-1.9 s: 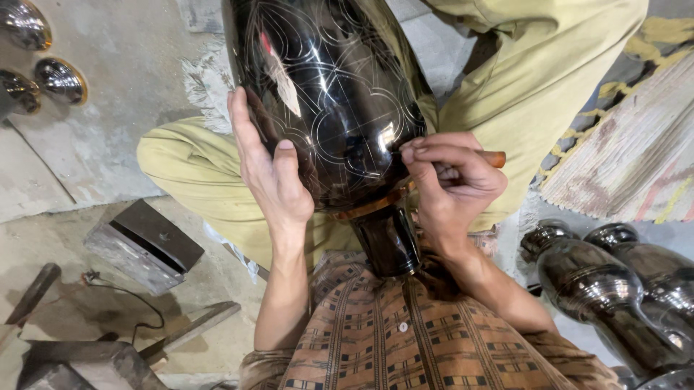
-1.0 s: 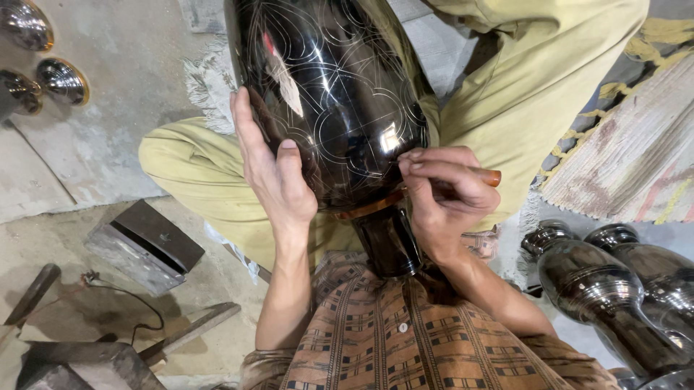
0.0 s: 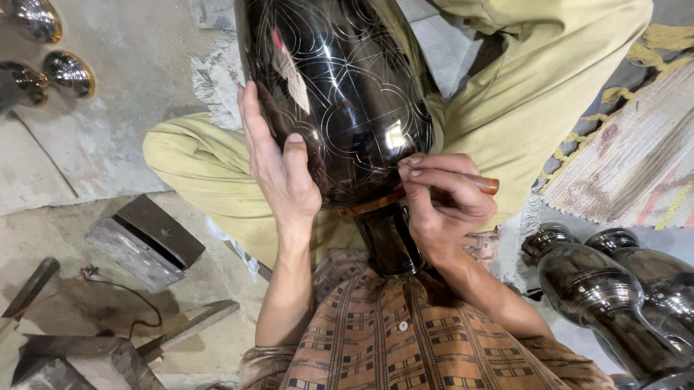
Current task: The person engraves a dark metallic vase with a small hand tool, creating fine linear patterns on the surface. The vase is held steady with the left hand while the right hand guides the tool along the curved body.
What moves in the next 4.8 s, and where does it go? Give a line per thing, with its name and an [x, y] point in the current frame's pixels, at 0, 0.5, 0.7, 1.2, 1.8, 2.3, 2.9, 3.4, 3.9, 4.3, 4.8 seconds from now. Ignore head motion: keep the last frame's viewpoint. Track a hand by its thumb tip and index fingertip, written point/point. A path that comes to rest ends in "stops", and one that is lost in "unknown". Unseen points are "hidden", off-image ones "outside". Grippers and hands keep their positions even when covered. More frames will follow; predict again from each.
large dark engraved vase: [339, 93] [341, 93] [343, 94] [339, 92] [350, 75] [356, 70] [348, 83] stops
orange-handled engraving tool: [453, 177] [484, 151] [505, 64] [455, 73] [488, 102] [658, 127] hidden hidden hidden hidden hidden
dark metal divider compass: hidden hidden hidden hidden hidden hidden hidden [583, 134] [576, 140] [671, 141] [521, 187]
left hand: [296, 140]/[247, 84] [293, 139]/[247, 86] [280, 135]/[243, 91] [268, 146]/[241, 95] [264, 140]/[264, 91] [243, 155]/[239, 103] [247, 186]/[243, 135] [251, 208]/[256, 154] [279, 199]/[277, 162] [284, 193]/[283, 163] [417, 274]/[408, 211]
right hand: [402, 167]/[412, 174] [448, 138]/[444, 143] [478, 62]/[472, 81] [428, 61]/[439, 84] [463, 109]/[457, 79] [632, 126]/[638, 113] [540, 152]/[548, 142] [561, 138]/[586, 122] [545, 147]/[581, 129] [671, 151]/[669, 141] [548, 197]/[557, 161]

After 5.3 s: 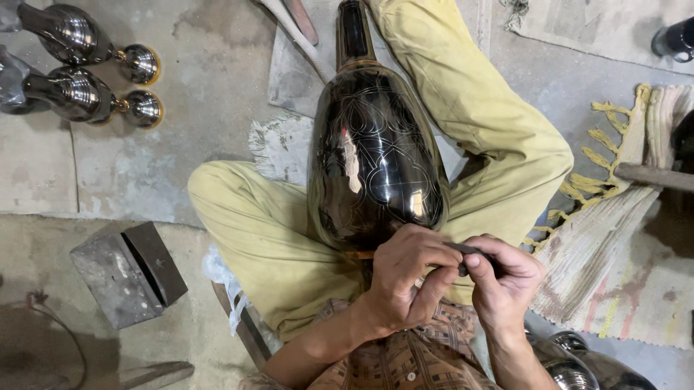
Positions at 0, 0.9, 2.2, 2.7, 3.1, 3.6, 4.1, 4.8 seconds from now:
large dark engraved vase: [377, 159] [377, 159] [377, 159] [373, 156] [369, 150] [367, 148] [366, 146] [359, 141]
dark metal divider compass: [461, 256] [455, 291] [466, 250] [464, 187] [446, 172] [445, 173] [438, 170] [422, 167]
left hand: [459, 268]/[451, 262] [463, 310]/[431, 312] [423, 278]/[413, 254] [411, 223]/[410, 197] [412, 219]/[411, 184] [413, 223]/[413, 187] [410, 222]/[404, 191] [421, 183]/[397, 118]
right hand: [467, 253]/[467, 245] [450, 286]/[447, 289] [450, 284]/[449, 224] [457, 209]/[466, 159] [448, 199]/[443, 152] [448, 201]/[436, 151] [444, 193]/[430, 155] [464, 180]/[403, 159]

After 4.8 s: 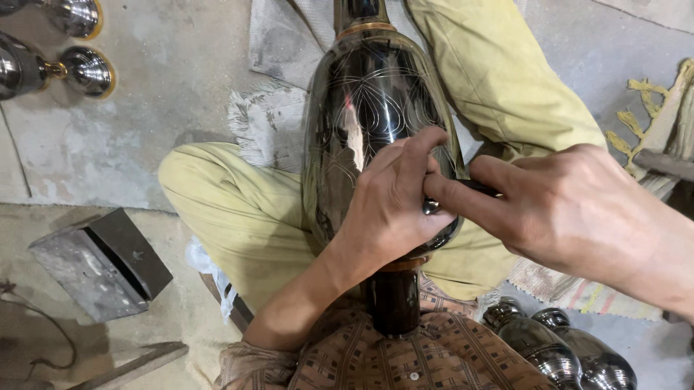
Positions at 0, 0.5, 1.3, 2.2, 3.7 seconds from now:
large dark engraved vase: [382, 145] [382, 145] [366, 143] [366, 141] [371, 146]
dark metal divider compass: [461, 190] [461, 192] [448, 187] [441, 178] [448, 196]
left hand: [454, 203]/[443, 133] [445, 199]/[446, 149] [436, 206]/[396, 156] [417, 201]/[359, 144] [418, 204]/[375, 151]
right hand: [509, 207]/[436, 174] [510, 204]/[433, 190] [501, 206]/[419, 176] [480, 182]/[412, 179] [453, 220]/[460, 184]

